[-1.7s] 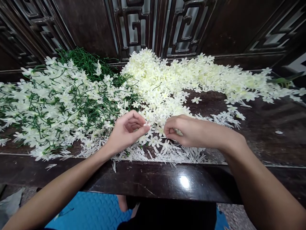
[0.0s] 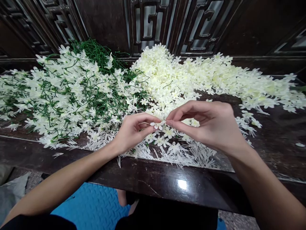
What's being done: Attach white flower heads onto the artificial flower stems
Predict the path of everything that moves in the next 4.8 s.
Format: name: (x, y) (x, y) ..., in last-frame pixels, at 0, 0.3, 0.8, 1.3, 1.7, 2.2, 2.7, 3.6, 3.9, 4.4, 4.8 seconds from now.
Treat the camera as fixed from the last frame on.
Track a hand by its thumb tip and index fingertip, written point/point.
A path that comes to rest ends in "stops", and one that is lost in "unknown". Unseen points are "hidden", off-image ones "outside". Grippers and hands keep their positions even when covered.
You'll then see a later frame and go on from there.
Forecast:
white flower head: (157, 125) (158, 124) (159, 122) (158, 122) (158, 121) (157, 121) (157, 121) (169, 113) (178, 104) (163, 121) (171, 105)
white plastic stamen: (164, 122) (161, 123) (161, 121) (160, 121) (160, 121) (161, 120) (159, 122) (170, 112) (179, 104) (169, 119) (172, 116)
thin green plastic stem: hidden hidden hidden hidden hidden hidden hidden hidden hidden (153, 115) (157, 109)
left hand: (157, 128)/(162, 124) (157, 128)/(161, 118) (157, 125)/(163, 121) (157, 124)/(160, 119) (157, 124)/(160, 119) (157, 124)/(160, 120) (158, 124)/(163, 121) (154, 127)/(157, 118) (149, 124)/(154, 120) (146, 116)/(154, 114) (151, 112)/(155, 117)
right hand: (170, 125)/(172, 125) (166, 127)/(168, 127) (166, 125)/(173, 126) (165, 125)/(175, 129) (166, 125)/(183, 133) (167, 124)/(185, 135) (166, 123)/(180, 137) (168, 115)/(168, 117) (175, 107)/(177, 109) (162, 124)/(165, 125) (172, 112)/(165, 109)

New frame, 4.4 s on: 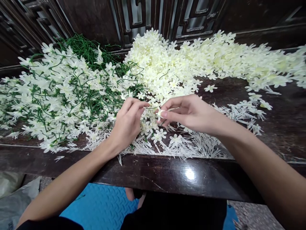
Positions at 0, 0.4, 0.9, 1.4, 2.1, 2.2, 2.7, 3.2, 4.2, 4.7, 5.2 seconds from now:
white flower head: (160, 114) (167, 94) (169, 102) (158, 114) (157, 114) (156, 113) (155, 113) (155, 116) (152, 118) (155, 114) (156, 115)
white plastic stamen: (166, 111) (169, 107) (174, 100) hidden hidden hidden hidden hidden hidden (158, 114) (159, 113)
thin green plastic stem: (150, 109) (152, 101) (139, 107) (152, 114) (153, 116) (152, 116) (152, 115) (152, 117) (149, 121) (152, 119) (152, 117)
left hand: (142, 110)/(151, 107) (147, 106)/(151, 110) (141, 104)/(141, 100) (156, 118)/(157, 114) (155, 119)/(157, 117) (155, 117)/(156, 116) (152, 119)/(155, 117) (153, 120)/(157, 124) (152, 122)/(155, 129) (152, 118)/(157, 122) (153, 118)/(158, 118)
right hand: (159, 117)/(162, 118) (169, 103)/(161, 100) (170, 111)/(169, 111) (162, 121)/(161, 120) (161, 121)/(159, 125) (160, 120)/(158, 123) (159, 118)/(157, 121) (160, 120)/(157, 125) (160, 123)/(155, 128) (158, 124)/(153, 116) (160, 119)/(154, 121)

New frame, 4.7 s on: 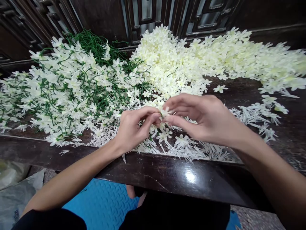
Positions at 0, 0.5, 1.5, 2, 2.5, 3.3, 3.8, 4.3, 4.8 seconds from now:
white flower head: (164, 112) (164, 113) (164, 118) (143, 108) hidden hidden hidden hidden hidden
thin green plastic stem: (159, 117) (160, 115) (159, 120) (140, 103) (147, 116) hidden hidden hidden hidden
white flower head: (164, 135) (164, 135) (164, 135) (163, 136) (167, 114) (160, 109) (167, 115) stops
white plastic stamen: hidden hidden hidden hidden hidden (176, 111) (171, 114) stops
left hand: (160, 116)/(164, 121) (161, 116)/(167, 116) (155, 119)/(162, 123) (149, 99)/(142, 92) (168, 122)/(169, 113) (161, 112)/(158, 104) (166, 118)/(167, 111) (167, 120)/(170, 114) (165, 119)/(171, 114)
right hand: (166, 122)/(161, 114) (168, 118)/(162, 120) (159, 124)/(165, 127) (168, 139)/(164, 138) (172, 120)/(175, 113) (181, 120)/(181, 123) (174, 120)/(171, 121) (174, 124)/(178, 123) (170, 119)/(182, 119)

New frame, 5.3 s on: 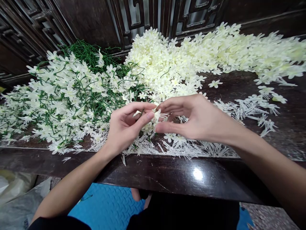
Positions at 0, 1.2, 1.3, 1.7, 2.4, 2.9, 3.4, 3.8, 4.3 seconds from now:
thin green plastic stem: (142, 113) (137, 106) (138, 110) (152, 118) (150, 110) (152, 112) (154, 117) (154, 118) (154, 122)
white flower head: (156, 116) (161, 124) (162, 121) (162, 117) (157, 109) (160, 114) (158, 119) (158, 122) (158, 124)
white plastic stamen: (162, 117) (165, 120) (165, 117) (166, 114) (164, 108) (163, 113) (161, 117) (162, 120) (160, 121)
left hand: (155, 115)/(158, 108) (149, 110)/(148, 92) (150, 110)/(149, 93) (161, 129)/(164, 112) (151, 113)/(154, 110) (153, 115)/(157, 110) (154, 117)/(159, 123) (155, 118)/(158, 128) (153, 121)/(158, 126)
right hand: (157, 130)/(155, 118) (162, 131)/(157, 129) (162, 129)/(156, 126) (162, 125)/(158, 121) (165, 116)/(158, 117) (165, 121)/(158, 124) (165, 121)/(153, 126) (172, 124)/(157, 126) (163, 123)/(156, 127)

